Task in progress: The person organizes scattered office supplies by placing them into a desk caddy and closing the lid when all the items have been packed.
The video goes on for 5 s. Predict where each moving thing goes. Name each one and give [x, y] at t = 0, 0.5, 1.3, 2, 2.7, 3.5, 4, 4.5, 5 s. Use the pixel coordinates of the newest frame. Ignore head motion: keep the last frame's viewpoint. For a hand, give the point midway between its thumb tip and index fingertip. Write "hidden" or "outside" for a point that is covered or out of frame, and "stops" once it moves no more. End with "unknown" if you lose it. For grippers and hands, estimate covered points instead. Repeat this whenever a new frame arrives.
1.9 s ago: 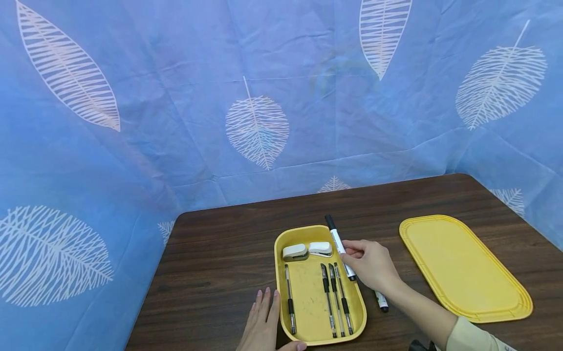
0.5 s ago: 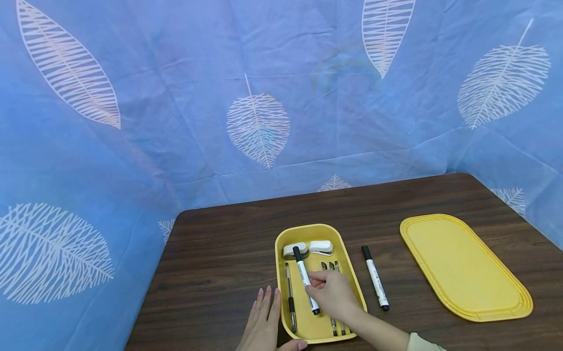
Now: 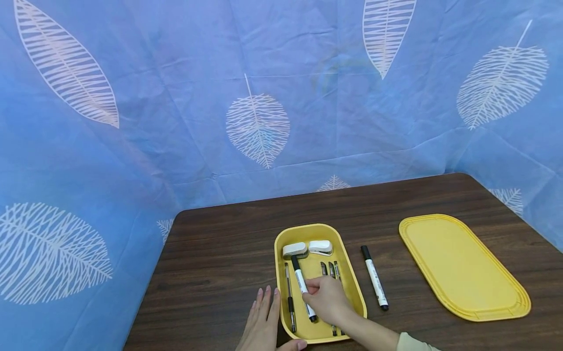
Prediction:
right hand: [308, 290] [309, 294] [307, 289] [306, 285] [309, 274] [318, 252] [335, 229] [354, 215] [370, 211]

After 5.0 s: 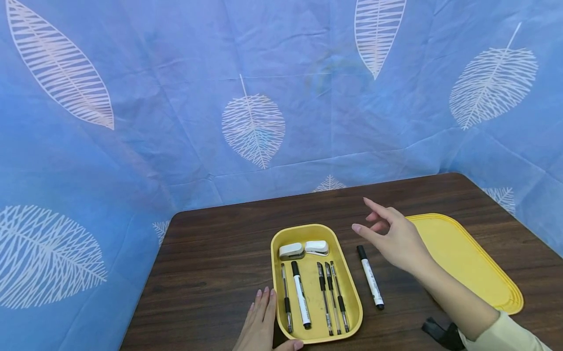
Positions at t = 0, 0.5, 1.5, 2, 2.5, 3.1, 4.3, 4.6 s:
white marker with black cap: [370, 277] [370, 277] [370, 277] [370, 277] [370, 275] [372, 276] [370, 265] [364, 256]
right hand: [365, 211] [377, 215] [374, 245] [372, 258] [373, 262] [375, 268] [374, 255] [368, 246]

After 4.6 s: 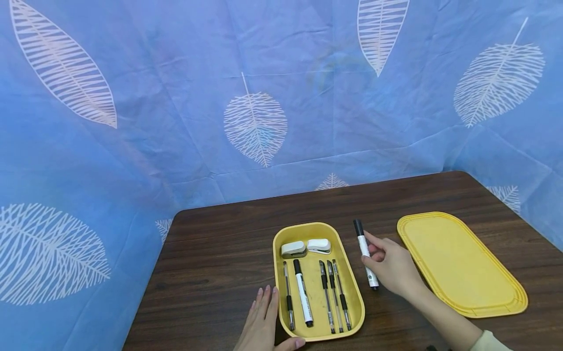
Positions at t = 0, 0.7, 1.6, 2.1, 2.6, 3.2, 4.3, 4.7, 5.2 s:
white marker with black cap: [366, 254] [345, 252] [327, 262] [321, 272] [318, 280] [317, 286] [314, 290] stops
right hand: [371, 244] [349, 243] [330, 254] [325, 262] [321, 270] [319, 277] stops

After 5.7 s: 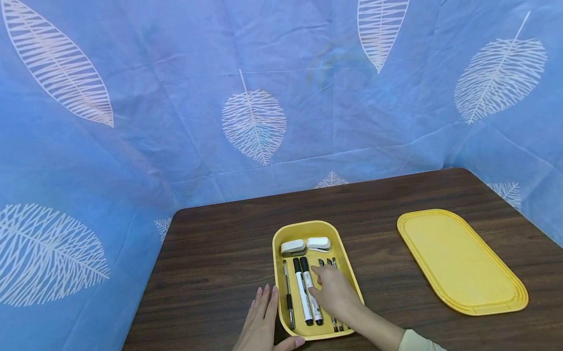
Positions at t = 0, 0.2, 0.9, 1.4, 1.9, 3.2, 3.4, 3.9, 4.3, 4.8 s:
right hand: [316, 280] [315, 280] [313, 273] [316, 254] [334, 223] [464, 178] [474, 189] [494, 226] [491, 245] [490, 264]

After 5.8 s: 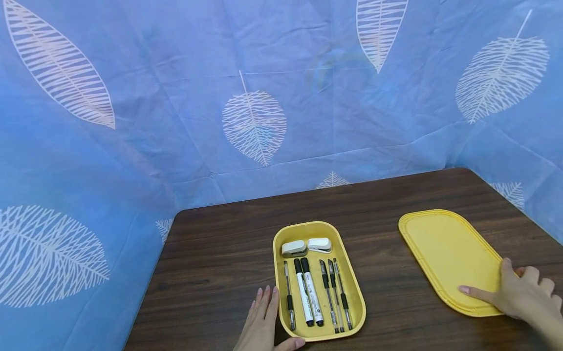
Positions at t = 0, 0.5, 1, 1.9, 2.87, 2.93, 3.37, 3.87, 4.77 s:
yellow plastic lid: [463, 262] [463, 262] [461, 261] [456, 253] [442, 252] [441, 253] [434, 244] [402, 229] [383, 247]
right hand: [494, 273] [493, 278] [493, 270] [495, 253] [461, 241] [458, 243] [453, 247] [426, 249] [375, 267]

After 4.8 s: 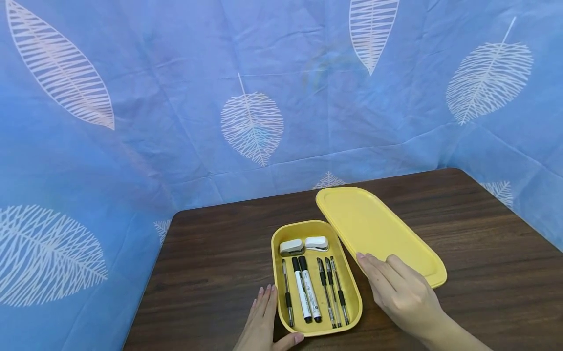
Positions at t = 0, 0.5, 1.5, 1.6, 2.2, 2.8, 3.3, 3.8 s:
yellow plastic lid: [380, 240] [347, 252] [317, 257] [318, 257] [314, 274] stops
left hand: [296, 308] [295, 306] [284, 258] [284, 259] [279, 265] [283, 266] stops
right hand: [372, 261] [343, 279] [311, 297] [308, 301] [354, 253] [352, 263] stops

